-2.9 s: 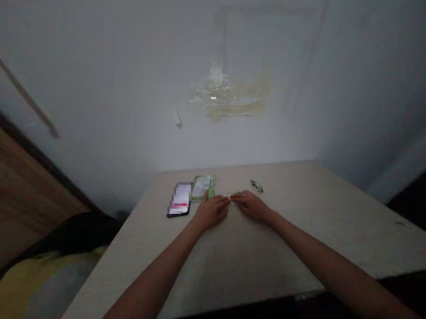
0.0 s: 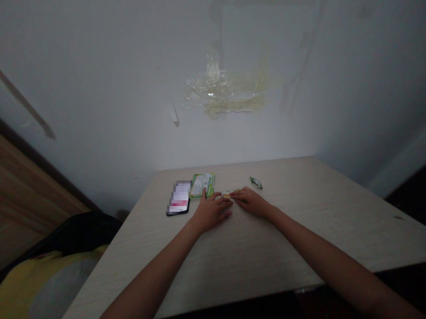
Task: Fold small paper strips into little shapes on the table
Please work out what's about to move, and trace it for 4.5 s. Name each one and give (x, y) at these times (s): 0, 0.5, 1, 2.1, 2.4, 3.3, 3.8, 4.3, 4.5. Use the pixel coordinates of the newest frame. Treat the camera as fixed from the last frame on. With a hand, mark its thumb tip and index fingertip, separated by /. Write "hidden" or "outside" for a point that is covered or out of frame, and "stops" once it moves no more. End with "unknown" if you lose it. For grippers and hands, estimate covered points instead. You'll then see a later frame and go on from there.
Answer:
left hand: (231, 213)/(235, 204) (229, 210)/(235, 205) (228, 206)/(232, 202) (221, 199)/(222, 196) (220, 198)/(222, 195) (221, 201)/(222, 197) stops

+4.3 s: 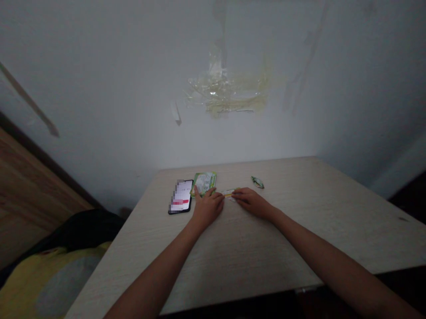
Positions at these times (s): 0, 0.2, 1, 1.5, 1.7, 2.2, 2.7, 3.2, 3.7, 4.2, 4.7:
left hand: (223, 202)/(227, 198) (222, 201)/(225, 197) (225, 206)/(227, 199) (228, 209)/(232, 201) (228, 210)/(232, 201) (230, 210)/(234, 202) (225, 204)/(227, 199) (222, 199)/(223, 196) (223, 201)/(221, 198) (225, 204)/(226, 200) (222, 200)/(221, 195)

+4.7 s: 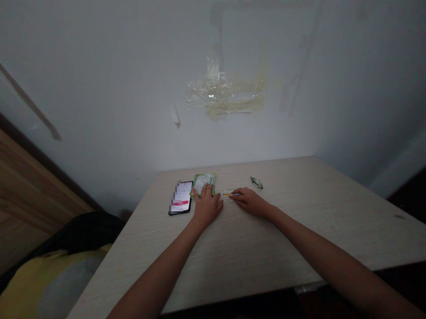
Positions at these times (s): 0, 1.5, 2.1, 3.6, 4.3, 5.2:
small green and white paper strip: (227, 194) (227, 194) (227, 196) (229, 197) (231, 203) (229, 202)
left hand: (222, 201)/(220, 196) (225, 204)/(228, 200) (230, 207)/(233, 204) (228, 204)/(230, 199) (226, 204)/(227, 201) (225, 204)/(226, 202)

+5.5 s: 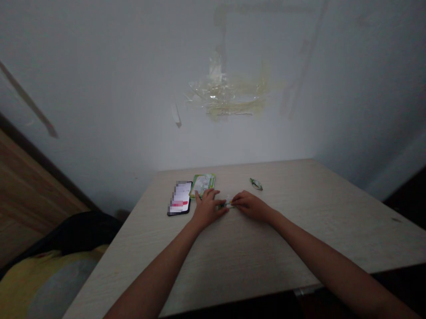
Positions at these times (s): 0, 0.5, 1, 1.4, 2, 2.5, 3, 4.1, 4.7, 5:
left hand: (227, 210)/(227, 204) (226, 209)/(227, 204) (227, 208)/(229, 207) (227, 207)/(229, 207) (227, 206)/(228, 207) (226, 205)/(227, 205) (229, 206)/(228, 206) (228, 202)/(227, 202) stops
right hand: (237, 206)/(230, 206) (236, 207)/(229, 205) (236, 206)/(229, 205) (235, 207)/(229, 206) (234, 207)/(230, 205) (234, 204)/(231, 206) (233, 203)/(232, 205) (232, 202)/(231, 201) (233, 199)/(234, 197) (232, 199)/(235, 198)

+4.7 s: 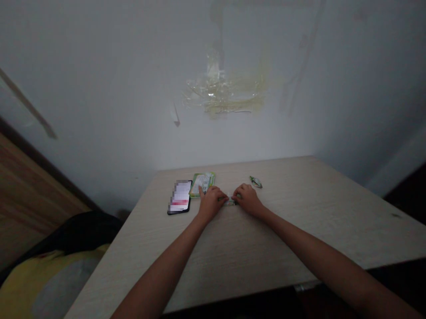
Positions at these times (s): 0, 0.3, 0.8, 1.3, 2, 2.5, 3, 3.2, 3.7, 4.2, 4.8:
right hand: (233, 197)/(235, 196) (232, 197)/(235, 196) (233, 197)/(236, 194) (235, 199)/(232, 199) (234, 203)/(230, 202) (233, 201)/(228, 199) (234, 201)/(228, 200) (234, 202)/(229, 202) (234, 206)/(227, 203) (236, 210)/(230, 209) (236, 200)/(228, 197)

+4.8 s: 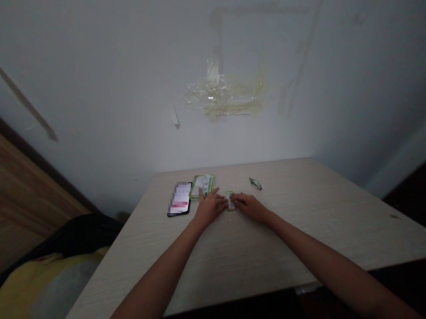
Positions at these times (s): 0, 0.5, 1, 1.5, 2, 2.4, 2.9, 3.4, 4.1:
right hand: (235, 202)/(228, 199) (235, 205)/(228, 204) (233, 203)/(228, 201) (231, 199)/(229, 198) (232, 198)/(228, 192) (234, 198)/(230, 191) (233, 203)/(231, 202) (233, 198)/(231, 197) (232, 194)/(229, 190)

